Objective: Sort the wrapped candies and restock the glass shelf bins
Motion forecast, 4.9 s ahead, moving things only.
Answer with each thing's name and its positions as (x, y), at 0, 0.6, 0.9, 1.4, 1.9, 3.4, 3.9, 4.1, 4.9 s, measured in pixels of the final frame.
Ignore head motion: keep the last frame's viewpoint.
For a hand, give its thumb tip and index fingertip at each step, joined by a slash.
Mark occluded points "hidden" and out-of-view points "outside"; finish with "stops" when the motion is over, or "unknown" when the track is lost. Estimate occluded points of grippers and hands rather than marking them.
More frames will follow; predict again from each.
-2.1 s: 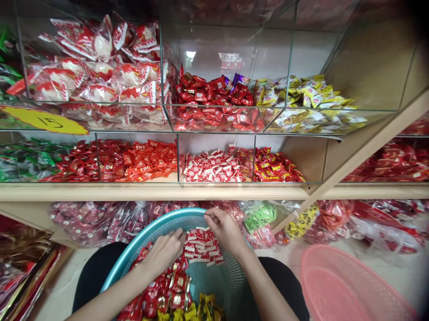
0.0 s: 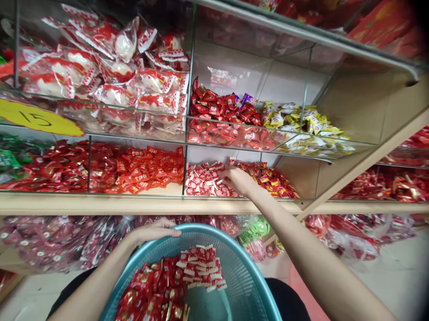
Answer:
teal plastic basket: (191, 285) (183, 293) (184, 293) (183, 297) (184, 299) (188, 291) (186, 292) (186, 294) (182, 300)
small red-and-white wrapped candy: hidden hidden hidden hidden hidden hidden hidden (217, 183) (193, 244)
right hand: (225, 180)/(222, 182) (213, 243)/(207, 245) (214, 249)/(211, 256) (213, 253)/(212, 261) (215, 256)/(211, 263) (211, 229)/(204, 218) (214, 184)/(217, 184) (218, 183)/(218, 185) (197, 241)/(194, 245)

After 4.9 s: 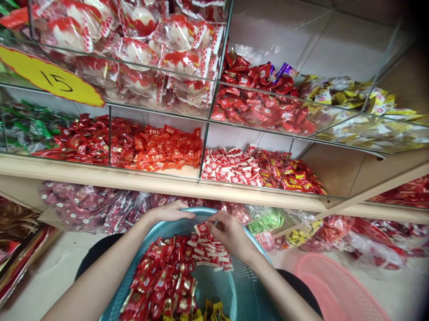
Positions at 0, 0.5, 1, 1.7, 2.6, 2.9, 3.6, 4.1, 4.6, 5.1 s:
small red-and-white wrapped candy: hidden hidden hidden hidden (229, 164) (207, 221) hidden hidden hidden hidden
right hand: (211, 223)/(207, 226) (199, 229)/(197, 230) (196, 231)/(197, 235) (224, 173)/(224, 172) (232, 171)/(230, 164) (213, 223)/(206, 213) (205, 232)/(197, 230) (200, 233)/(199, 235) (198, 223)/(198, 221) (214, 167)/(211, 162)

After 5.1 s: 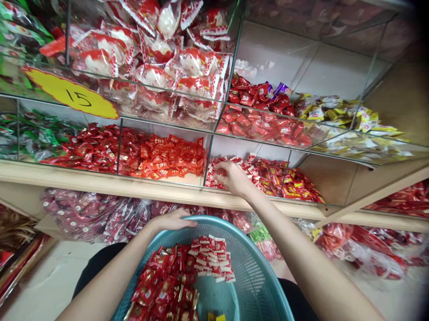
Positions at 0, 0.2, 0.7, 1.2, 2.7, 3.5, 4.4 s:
small red-and-white wrapped candy: hidden hidden (213, 172) (217, 231) hidden hidden hidden
small red-and-white wrapped candy: hidden hidden hidden hidden hidden (229, 218) (222, 242)
right hand: (217, 175)/(214, 171) (215, 176)/(214, 175) (215, 172)/(214, 174) (223, 231)/(221, 235) (224, 175)/(223, 171) (237, 227)/(232, 225) (227, 250)/(224, 254)

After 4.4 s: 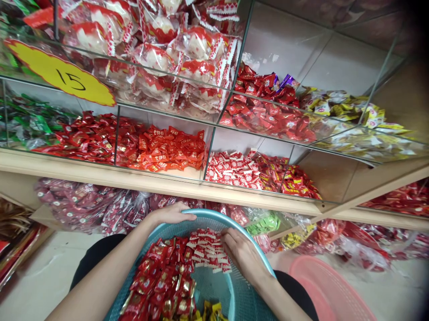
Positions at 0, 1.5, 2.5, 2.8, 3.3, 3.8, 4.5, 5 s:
small red-and-white wrapped candy: hidden hidden hidden (212, 167) (231, 193) (203, 227) hidden hidden
right hand: (225, 242)/(222, 246) (231, 197)/(225, 193) (208, 172)/(207, 167) (209, 168)/(210, 169) (241, 197)/(241, 194) (207, 230)/(206, 234) (207, 234)/(205, 239) (202, 239)/(202, 238)

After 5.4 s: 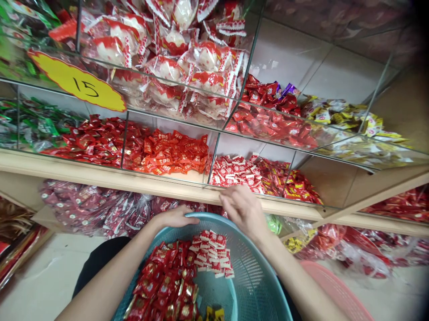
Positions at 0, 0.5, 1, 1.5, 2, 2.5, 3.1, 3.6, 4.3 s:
small red-and-white wrapped candy: hidden hidden (228, 170) (236, 192) (199, 234) hidden hidden hidden hidden
right hand: (223, 201)/(219, 196) (228, 177)/(221, 170) (226, 171)/(226, 172) (241, 201)/(238, 193) (204, 237)/(200, 236) (198, 236)/(195, 237) (198, 238)/(196, 239) (250, 178)/(247, 177) (261, 190)/(252, 191)

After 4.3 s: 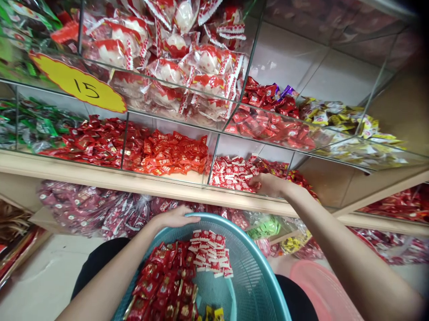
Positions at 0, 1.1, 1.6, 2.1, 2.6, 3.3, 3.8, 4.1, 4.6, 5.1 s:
small red-and-white wrapped candy: hidden (244, 198) (221, 230) (220, 236) hidden hidden hidden hidden hidden hidden
small red-and-white wrapped candy: hidden hidden hidden hidden hidden hidden hidden hidden (250, 175) (222, 210)
right hand: (260, 191)/(251, 192) (249, 199)/(247, 189) (226, 234)/(226, 230) (218, 239)/(218, 233) (214, 240)/(211, 232) (221, 235)/(219, 226) (252, 175)/(245, 172) (250, 178)/(244, 174) (252, 176)/(248, 175) (233, 215)/(225, 212)

